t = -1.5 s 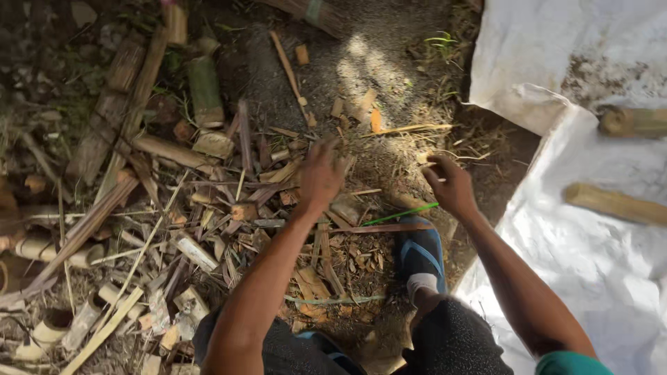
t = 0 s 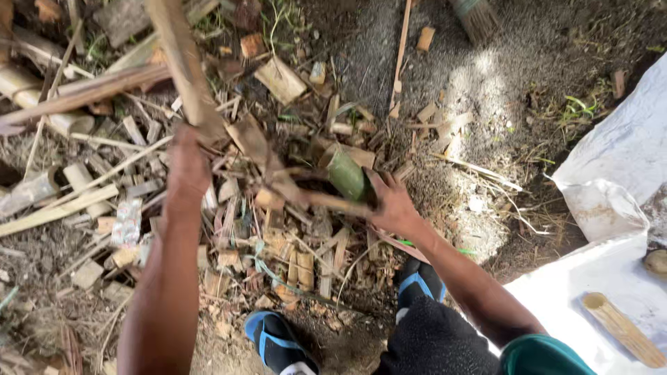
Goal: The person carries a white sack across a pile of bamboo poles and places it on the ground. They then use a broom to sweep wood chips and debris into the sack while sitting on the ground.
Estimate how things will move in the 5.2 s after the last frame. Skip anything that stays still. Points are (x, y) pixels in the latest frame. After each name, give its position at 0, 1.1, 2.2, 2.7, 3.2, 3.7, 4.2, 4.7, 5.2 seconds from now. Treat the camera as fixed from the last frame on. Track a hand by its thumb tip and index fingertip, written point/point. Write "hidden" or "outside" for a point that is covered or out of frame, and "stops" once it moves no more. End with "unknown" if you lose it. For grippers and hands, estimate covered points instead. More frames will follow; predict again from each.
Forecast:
green bamboo tube with bamboo scraps: (344, 174) (332, 175) (632, 364) outside hidden hidden hidden hidden hidden
handful of wood chips and twigs: hidden hidden hidden hidden (321, 237) (326, 229) (326, 230) (346, 235) outside
left hand: (195, 127)/(203, 120) (288, 158)/(241, 143) outside (339, 198)/(337, 168) (297, 222)/(256, 185) (287, 216)/(236, 197) (312, 240)/(282, 224) (331, 249)/(311, 232) outside
right hand: (357, 209)/(369, 166) (335, 162)/(348, 146) outside/(642, 351) (539, 297)/(541, 290) (351, 238)/(393, 195) (372, 233)/(380, 225) (325, 252)/(337, 234) (346, 254)/(348, 244) outside

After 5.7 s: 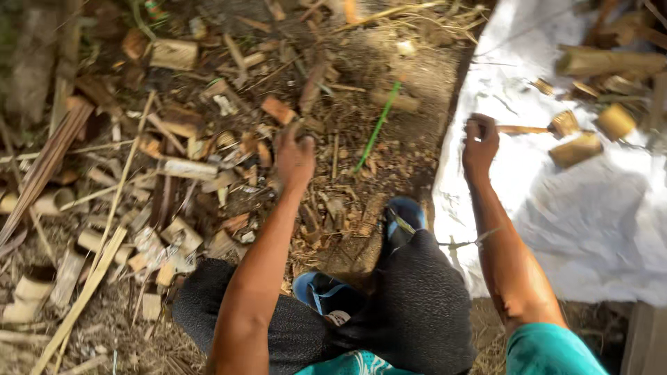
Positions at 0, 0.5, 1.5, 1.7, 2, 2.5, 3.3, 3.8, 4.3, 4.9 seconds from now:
handful of bamboo offcuts: hidden (189, 234) (191, 217) (201, 222) (196, 212) (208, 213) (446, 103) (630, 82) hidden hidden
left hand: (311, 134)/(297, 118) (282, 152)/(236, 149) (181, 244)/(177, 233) (222, 249)/(176, 230) (215, 242)/(194, 233) (213, 211)/(199, 207) (433, 144)/(446, 98) (530, 110)/(543, 79) (185, 111)/(173, 100) (138, 117)/(78, 88)
right hand: (467, 115)/(470, 107) (295, 99)/(324, 49) (230, 172)/(212, 143) (228, 185)/(200, 150) (235, 162)/(213, 137) (212, 199)/(220, 175) (448, 131)/(434, 119) (604, 124)/(637, 131) (374, 44)/(370, 24) (209, 85)/(202, 62)

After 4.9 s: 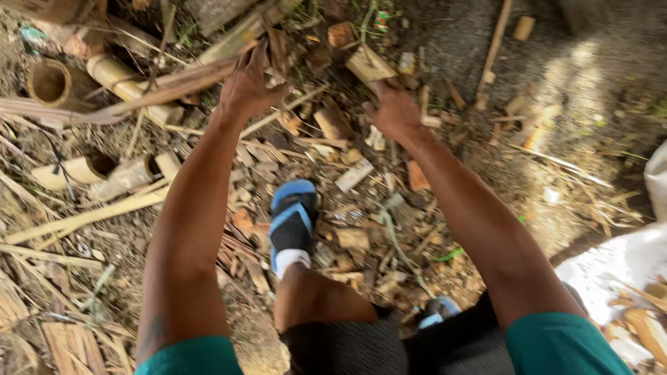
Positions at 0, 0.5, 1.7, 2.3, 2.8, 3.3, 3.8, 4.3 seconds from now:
long split bamboo slats: (245, 33) outside (295, 9) (459, 165) (609, 295) (580, 278) (621, 278) (621, 278)
short tan bamboo half piece: (371, 66) (392, 47) (467, 66) (525, 282) (619, 374) outside outside hidden
left hand: (290, 92)/(261, 35) outside outside (509, 191)/(543, 153) (628, 306)/(636, 279) (549, 260)/(548, 229) (502, 239)/(504, 222) (399, 95)/(403, 69)
right hand: (366, 106)/(373, 82) (396, 69)/(394, 70) (454, 84)/(463, 82) (503, 277)/(501, 266) (595, 338)/(578, 327) (626, 322)/(629, 318) outside (661, 312)/outside

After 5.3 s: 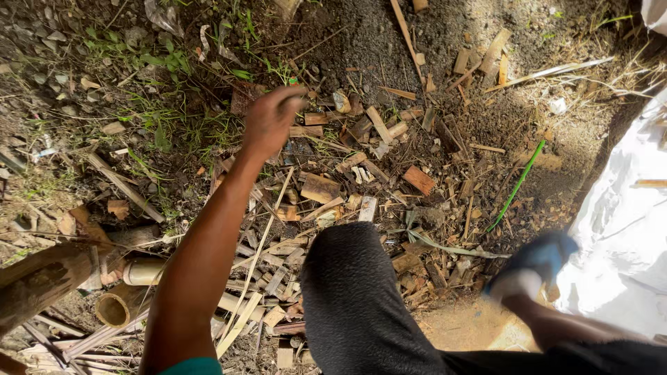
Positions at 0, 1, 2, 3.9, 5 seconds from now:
brown wood block: hidden (254, 54) (253, 60) (238, 129) (113, 121)
left hand: (301, 101)/(307, 93) (274, 51)/(243, 58) (274, 52)/(251, 66) (258, 123)/(232, 123) (132, 102)/(98, 133)
right hand: (642, 107)/outside outside outside outside (419, 9)/outside

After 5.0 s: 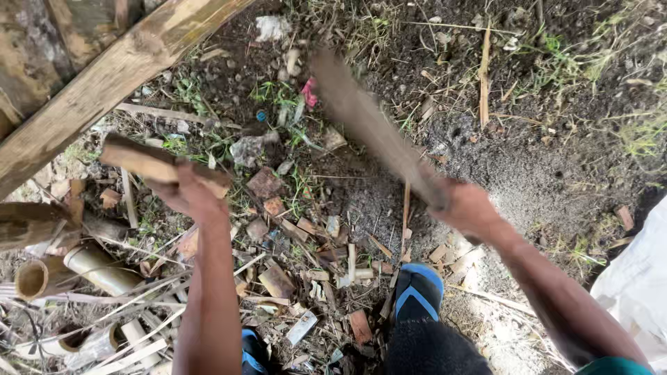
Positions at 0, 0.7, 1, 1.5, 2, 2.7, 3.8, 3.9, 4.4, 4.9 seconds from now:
stick broom: (375, 130) (316, 206) (543, 102) (328, 239) (384, 236) (375, 179) (297, 261) (325, 199) (310, 191) (183, 205)
brown wood block: (165, 167) (172, 119) (173, 123) (292, 50) outside hidden hidden hidden hidden hidden
left hand: (187, 164)/(148, 165) (178, 121)/(149, 105) (183, 120)/(165, 102) (304, 69)/(290, 54) (406, 22)/outside (279, 70)/(282, 57) (240, 347)/(230, 319) (239, 358)/(230, 322) (241, 374)/(243, 349) outside/(246, 362)
right hand: (426, 214)/(415, 177) (407, 240)/(385, 208) (527, 181)/(550, 141) (433, 305)/(411, 267) (459, 322)/(447, 274) (465, 263)/(460, 216) (409, 301)/(383, 255) (384, 262)/(372, 209) (368, 254)/(354, 187) (273, 208)/(228, 186)

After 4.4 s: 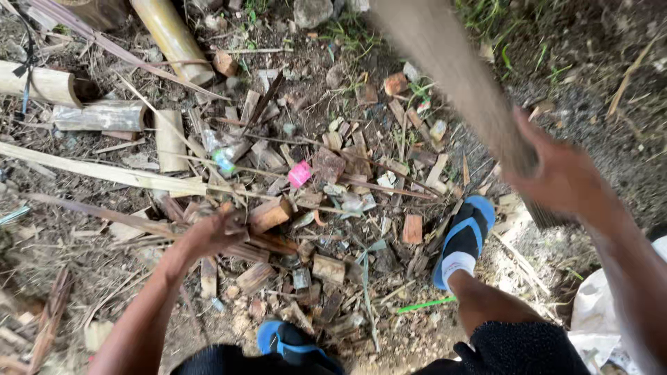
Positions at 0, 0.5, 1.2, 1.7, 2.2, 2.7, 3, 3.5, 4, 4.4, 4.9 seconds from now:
stick broom: (469, 89) (312, 27) (365, 76) (320, 174) (379, 182) (564, 207) (417, 221) (552, 155) (499, 125) (401, 179) (383, 219)
left hand: (247, 238)/(251, 218) (250, 249)/(250, 232) (290, 223)/(288, 178) (258, 233)/(278, 212) (252, 205)/(279, 178) (240, 213)/(252, 184) (235, 207)/(234, 179) (230, 250)/(229, 222) (223, 265)/(222, 238) (227, 291)/(223, 260) (261, 245)/(268, 223)
right hand: (494, 170)/(515, 107) (401, 89)/(380, 37) (435, 161)/(431, 98) (439, 255)/(423, 198) (447, 276)/(443, 225) (527, 283)/(545, 281) (494, 308)/(499, 277) (548, 228)/(554, 217) (484, 194)/(496, 181) (443, 266)/(454, 238) (418, 319)/(440, 272)

